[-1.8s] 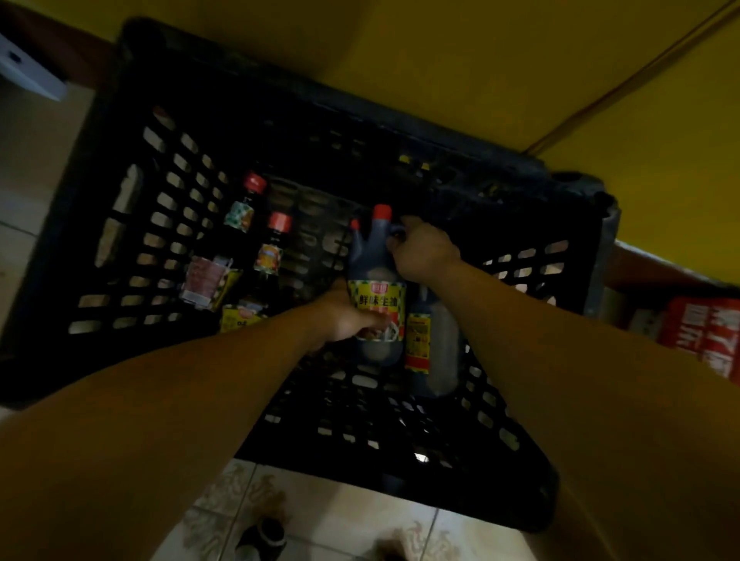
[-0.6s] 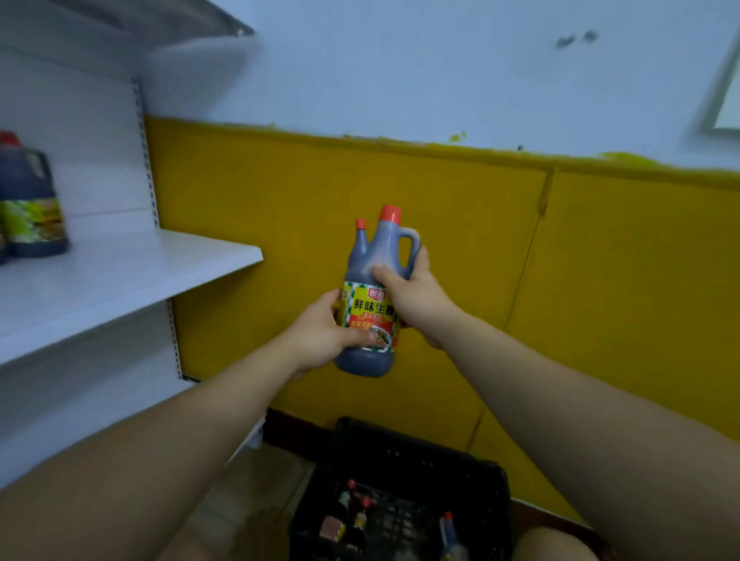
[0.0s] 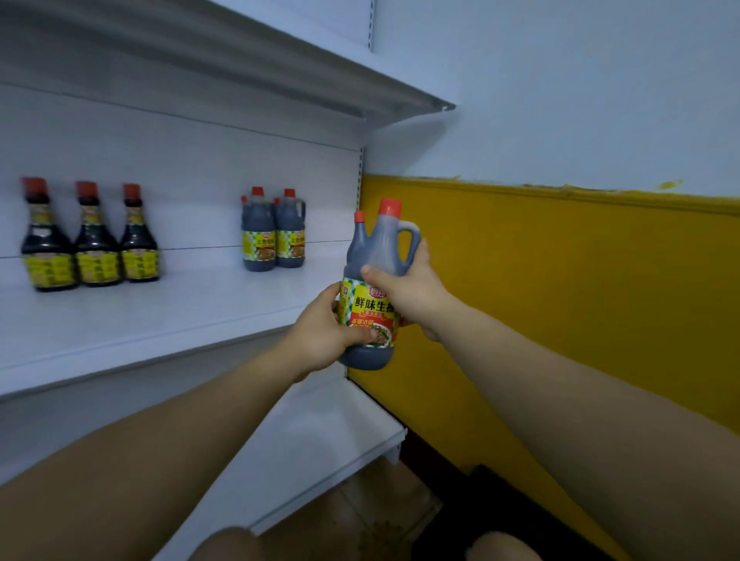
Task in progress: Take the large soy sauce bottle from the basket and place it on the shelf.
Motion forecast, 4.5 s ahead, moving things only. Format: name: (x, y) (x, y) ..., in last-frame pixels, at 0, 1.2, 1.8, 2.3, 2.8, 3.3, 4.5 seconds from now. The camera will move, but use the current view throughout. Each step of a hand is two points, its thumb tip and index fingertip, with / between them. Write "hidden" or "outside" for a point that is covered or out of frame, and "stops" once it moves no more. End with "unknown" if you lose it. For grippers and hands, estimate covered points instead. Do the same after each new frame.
large soy sauce jug with red cap: (373, 291) (293, 245) (290, 237) (298, 234) (300, 233) (300, 233) (309, 233)
left hand: (379, 332)/(364, 288) (278, 296)/(259, 290) (277, 301)/(258, 289) (277, 301)/(259, 288) (278, 300)/(259, 288) (301, 271)/(284, 255) (363, 312)/(352, 278)
right hand: (357, 268)/(411, 237) (283, 241)/(311, 217) (287, 232)/(315, 219) (298, 229)/(322, 218) (300, 228)/(322, 218) (300, 216)/(327, 203) (376, 267)/(395, 254)

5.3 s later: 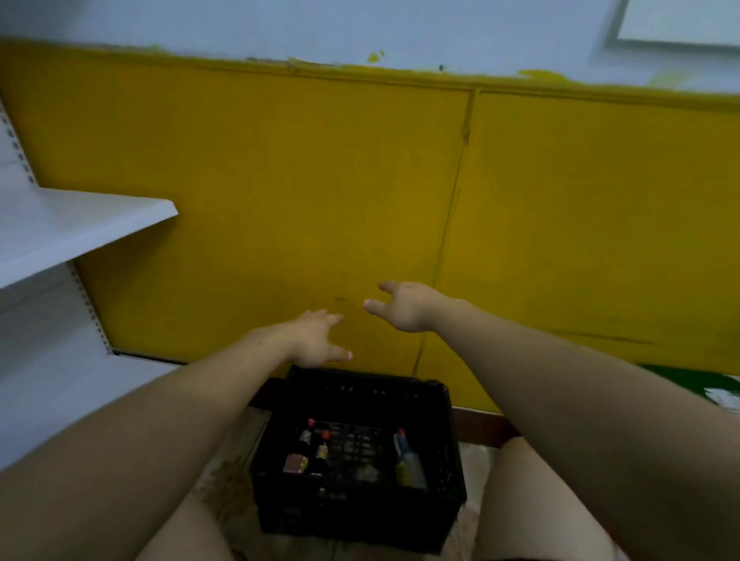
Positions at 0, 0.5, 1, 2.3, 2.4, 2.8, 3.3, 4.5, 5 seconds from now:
large soy sauce jug with red cap: (408, 465) (408, 465) (410, 464) (354, 310) (338, 281) (236, 183) outside outside outside
left hand: (353, 354)/(340, 310) (398, 431)/(384, 405) (387, 466)/(376, 456) (357, 349)/(347, 314) (343, 324)/(323, 282) (261, 244)/(223, 182) (4, 280)/outside outside outside
right hand: (361, 299)/(383, 280) (413, 378)/(427, 370) (393, 433)/(407, 430) (359, 288)/(358, 268) (347, 257)/(343, 236) (219, 172)/(265, 140) outside outside outside

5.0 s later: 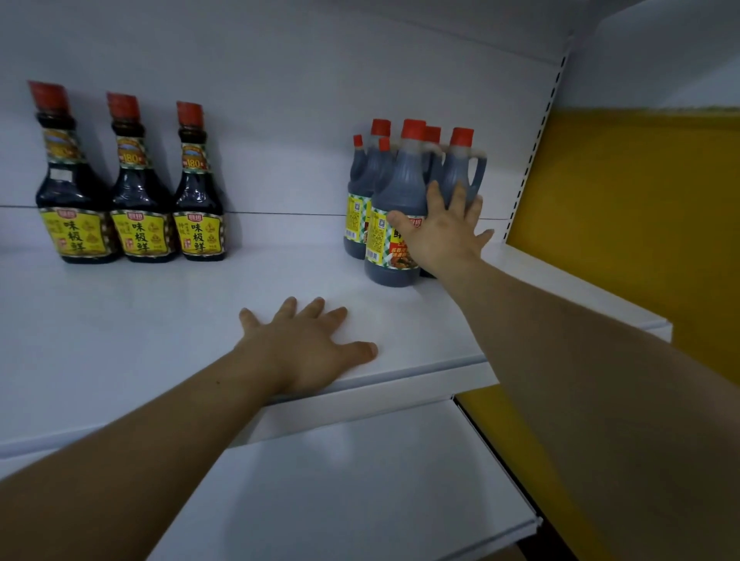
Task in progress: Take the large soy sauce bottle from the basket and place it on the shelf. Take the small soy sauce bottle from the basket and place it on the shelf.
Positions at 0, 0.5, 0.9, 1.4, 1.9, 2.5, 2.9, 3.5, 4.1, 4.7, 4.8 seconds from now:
left hand: (373, 342)/(347, 302) (379, 297)/(349, 258) (413, 255)/(376, 226) (412, 300)/(385, 247) outside/(706, 517) unknown
right hand: (391, 209)/(436, 178) (409, 185)/(455, 155) (436, 198)/(474, 167) (449, 194)/(488, 159) outside unknown

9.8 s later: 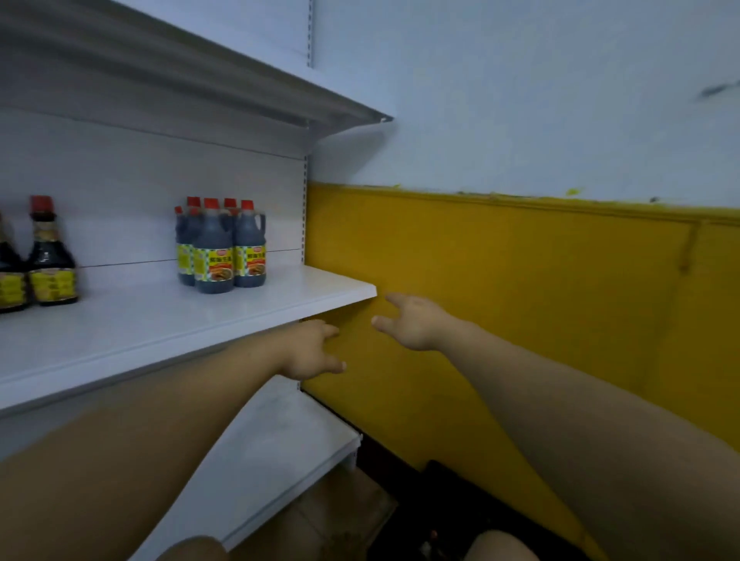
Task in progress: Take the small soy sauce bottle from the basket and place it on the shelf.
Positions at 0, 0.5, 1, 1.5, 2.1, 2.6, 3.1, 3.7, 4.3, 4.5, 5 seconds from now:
small soy sauce bottle with yellow label: hidden outside outside outside outside outside (495, 475) (470, 336) (242, 289) (147, 296) (18, 293)
left hand: (350, 362)/(340, 325) (514, 425)/(505, 383) (481, 521)/(474, 484) (445, 547)/(434, 526) outside/(412, 551) outside/(425, 547) (491, 515)/(480, 467) (461, 390)/(448, 328) (243, 349)/(224, 280) (153, 368)/(122, 293) outside
right hand: (369, 315)/(388, 289) (544, 380)/(571, 357) (537, 478)/(560, 472) (480, 513)/(493, 521) (428, 533)/(432, 551) (447, 538)/(449, 548) (509, 439)/(514, 455) (461, 311)/(486, 293) (229, 274)/(237, 238) (130, 282)/(142, 248) outside/(17, 245)

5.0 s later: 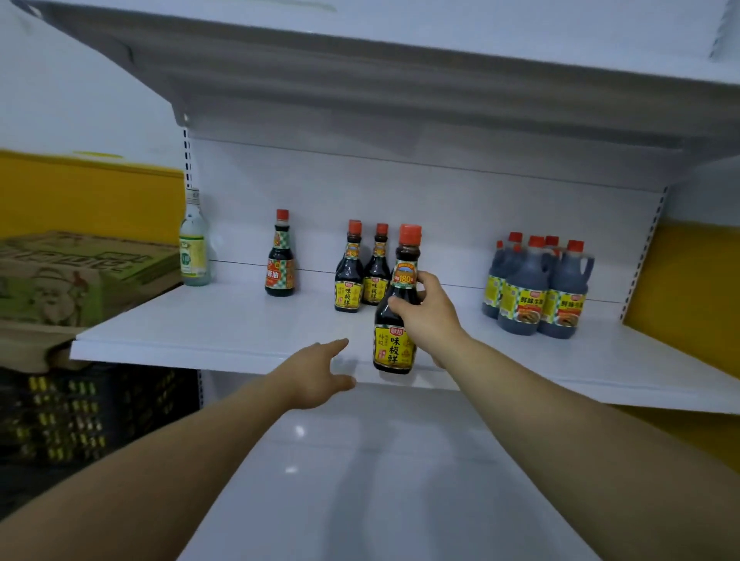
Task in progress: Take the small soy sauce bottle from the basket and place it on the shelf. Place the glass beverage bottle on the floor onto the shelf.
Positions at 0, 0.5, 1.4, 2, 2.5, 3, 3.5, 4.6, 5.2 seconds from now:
small soy sauce bottle with yellow label: (399, 308) (385, 291) (379, 273) (382, 275) (382, 275) (382, 275) (382, 275) hidden hidden
left hand: (357, 375)/(346, 332) (358, 334)/(343, 321) (358, 339)/(345, 322) (376, 340)/(357, 324) (540, 411)/(519, 364) (533, 417)/(512, 360) (308, 412)/(287, 358) unknown
right hand: (391, 294)/(405, 270) (381, 284)/(396, 267) (376, 271)/(389, 258) (425, 299)/(444, 284) (601, 354)/(629, 332) (594, 366)/(614, 336) (344, 336)/(363, 305) unknown

